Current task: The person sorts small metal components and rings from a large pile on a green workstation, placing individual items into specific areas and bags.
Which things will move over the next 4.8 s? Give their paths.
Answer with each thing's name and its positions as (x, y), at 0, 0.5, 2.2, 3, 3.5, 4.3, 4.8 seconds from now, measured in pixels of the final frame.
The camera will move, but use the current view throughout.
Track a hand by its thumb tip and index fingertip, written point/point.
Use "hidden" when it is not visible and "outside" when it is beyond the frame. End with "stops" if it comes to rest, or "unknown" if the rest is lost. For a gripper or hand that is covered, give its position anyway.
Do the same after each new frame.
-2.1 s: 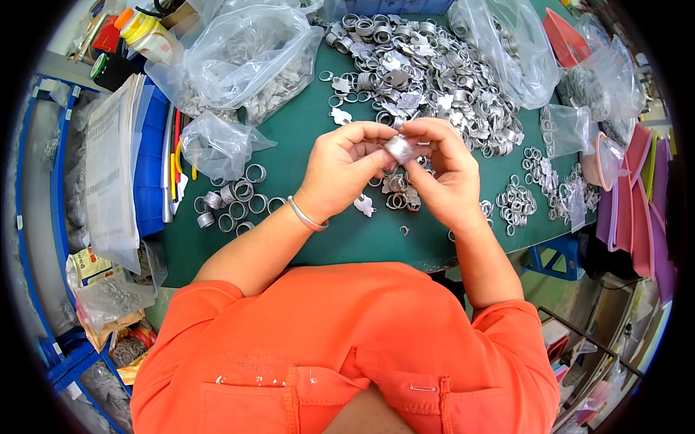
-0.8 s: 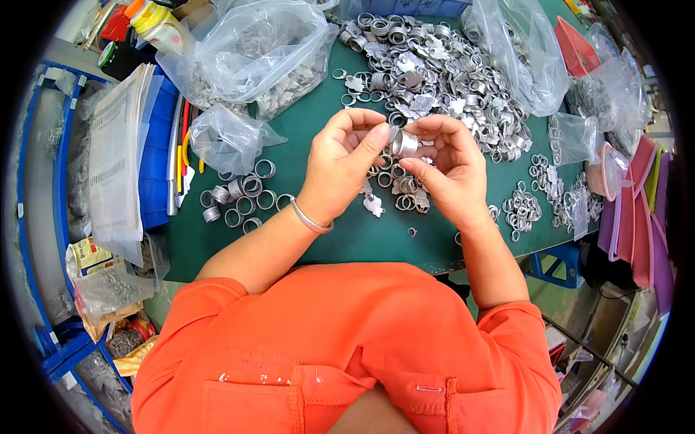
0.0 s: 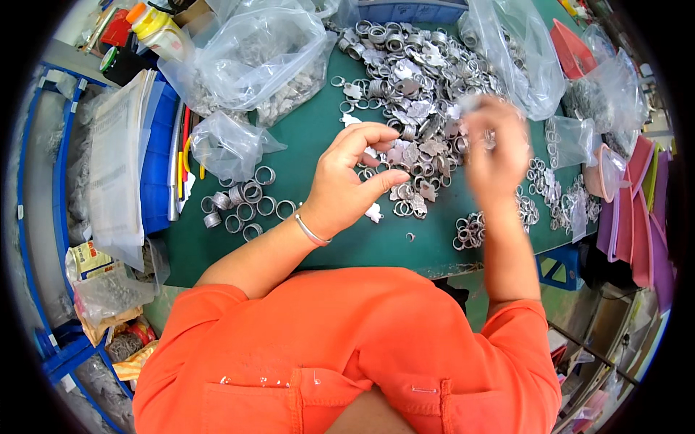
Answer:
wide silver ring: hidden (381, 87) (418, 141) (417, 146) (417, 151) (290, 167) hidden
left hand: (400, 175)/(395, 138) (380, 97)/(369, 92) (414, 154)/(407, 128) (404, 145)/(404, 137) (399, 144)/(404, 135) (296, 174)/(299, 160) (240, 192)/(238, 186)
right hand: (472, 116)/(479, 113) (410, 105)/(406, 84) (433, 144)/(416, 146) (431, 147)/(418, 149) (418, 169)/(447, 136) (436, 162)/(434, 149) (418, 96)/(420, 84)

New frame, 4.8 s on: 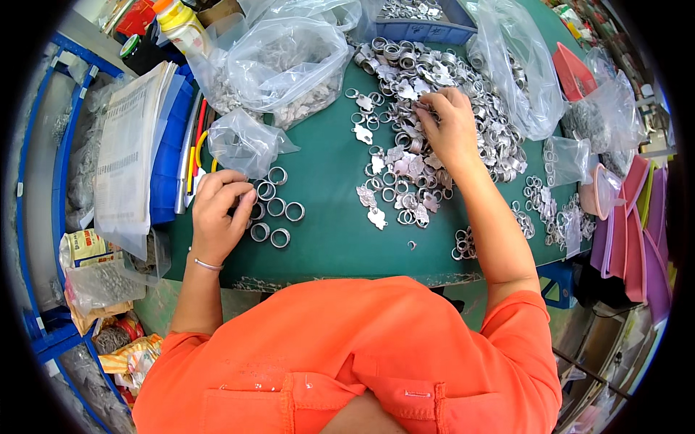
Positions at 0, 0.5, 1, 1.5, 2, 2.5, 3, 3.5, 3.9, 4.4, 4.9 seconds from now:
wide silver ring: hidden hidden hidden (433, 138) (436, 159) (421, 178) (421, 189) (286, 189) hidden hidden hidden
wide silver ring: hidden hidden hidden hidden (389, 150) (389, 159) (388, 169) (388, 180) (391, 189) (405, 203) hidden
left hand: (250, 192)/(248, 186) (378, 116)/(384, 81) (396, 142)/(410, 121) (397, 69)/(410, 57) (383, 150)/(389, 140) (419, 194)/(418, 160) (410, 204)/(412, 163) (289, 196)/(299, 182) (267, 216)/(275, 200) (396, 217)/(397, 180) (387, 202)/(395, 175)
right hand: (423, 111)/(425, 100) (435, 128)/(434, 120) (425, 62)/(428, 55) (434, 149)/(437, 118) (437, 176)/(459, 127) (434, 189)/(455, 151) (422, 206)/(444, 174) (424, 194)/(424, 186) (392, 201)/(399, 194) (404, 218)/(418, 185) (541, 90)/(554, 79)

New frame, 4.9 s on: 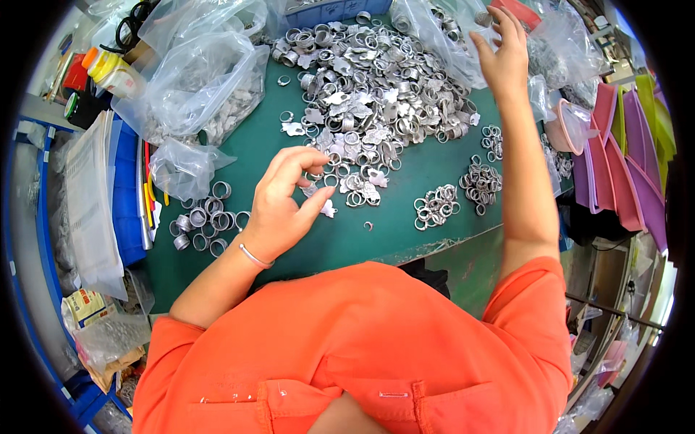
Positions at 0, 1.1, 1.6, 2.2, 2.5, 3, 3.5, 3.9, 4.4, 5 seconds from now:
wide silver ring: hidden hidden (345, 159) (346, 163) (347, 164) (336, 169) (220, 219) hidden hidden hidden
wide silver ring: hidden hidden hidden hidden hidden hidden (392, 106) (374, 124) (351, 159) (346, 162)
left hand: (326, 190)/(324, 161) (327, 191)/(328, 166) (341, 174)/(338, 145) (338, 176)/(337, 150) (341, 179)/(337, 149) (339, 185)/(331, 156) (219, 227)/(222, 210) (224, 216)/(224, 205) (341, 177)/(342, 166) (333, 175)/(332, 162)
right hand: (470, 34)/(481, 19) (403, 93)/(405, 89) (357, 145)/(342, 147) (357, 149)/(344, 154) (356, 156)/(345, 148) (362, 177)/(349, 159) (386, 100)/(392, 92) (384, 132)/(382, 100) (364, 167)/(362, 157) (357, 174)/(360, 141)

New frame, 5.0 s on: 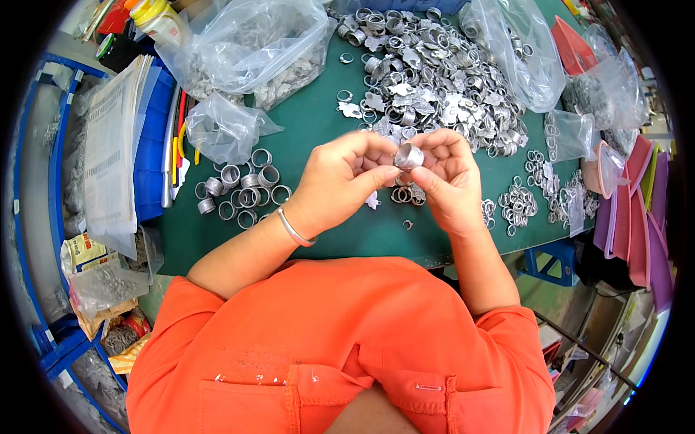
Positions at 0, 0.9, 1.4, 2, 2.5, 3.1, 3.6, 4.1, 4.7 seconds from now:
wide silver ring: (408, 157) (217, 182) (221, 191) (231, 196) hidden hidden hidden hidden hidden
wide silver ring: hidden hidden (386, 114) (397, 154) (404, 159) (385, 171) (381, 182) (418, 143) hidden
left hand: (393, 168)/(393, 153) (206, 181)/(211, 172) (216, 190)/(218, 181) (225, 198)/(224, 186) (259, 184)/(258, 177) (377, 176)/(375, 161) (376, 194)/(376, 157) (375, 196)/(378, 166) (372, 188)/(376, 170)
right hand: (416, 172)/(424, 139) (378, 69)/(375, 61) (393, 126)/(396, 88) (400, 168)/(404, 139) (404, 176)/(409, 143) (390, 186)/(394, 163) (405, 180)/(393, 168) (432, 143)/(442, 134) (418, 131)/(406, 121)

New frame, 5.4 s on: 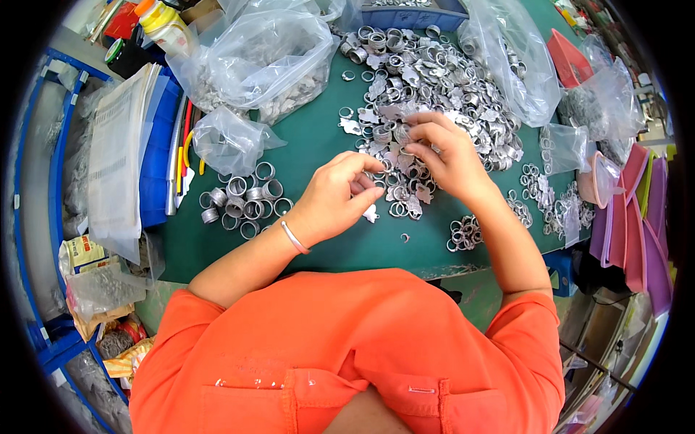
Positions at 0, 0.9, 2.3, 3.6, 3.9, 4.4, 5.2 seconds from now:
wide silver ring: (404, 137) (399, 175) (382, 165) (383, 172) (391, 177) (417, 181) (399, 183)
left hand: (379, 190)/(379, 171) (384, 174)/(388, 173) (370, 158)/(378, 152) (382, 177)/(378, 177) (384, 180)/(383, 175) (367, 173)/(370, 160) (389, 197)/(388, 166)
right hand: (414, 147)/(411, 138) (399, 192)/(405, 160) (390, 173)/(393, 166) (408, 179)/(396, 161) (389, 191)/(391, 164) (419, 195)/(424, 163) (398, 199)/(417, 162)

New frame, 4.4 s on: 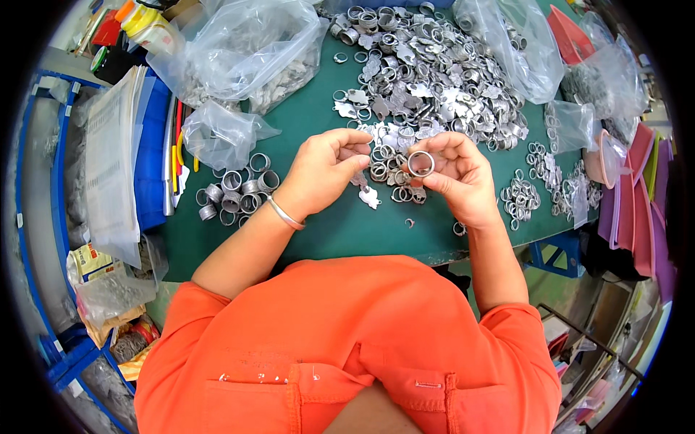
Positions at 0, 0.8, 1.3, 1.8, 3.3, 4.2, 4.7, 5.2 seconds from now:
wide silver ring: (420, 164) (401, 167) (401, 171) (543, 40) hidden hidden hidden hidden
thin silver ring: hidden hidden hidden hidden hidden (432, 172) (433, 172) (466, 171)
left hand: (368, 157)/(370, 143) (391, 182)/(389, 149) (396, 187)/(388, 150) (374, 183)/(376, 152) (392, 169)/(392, 158) (370, 184)/(376, 177) (367, 220)/(373, 204) (362, 217)/(365, 207)
right hand: (423, 179)/(427, 144) (401, 184)/(420, 144) (418, 171)/(418, 146) (536, 52)/(552, 47) (420, 161)/(418, 156) (490, 204)/(490, 197) (441, 175)/(441, 164) (473, 166)/(474, 155)

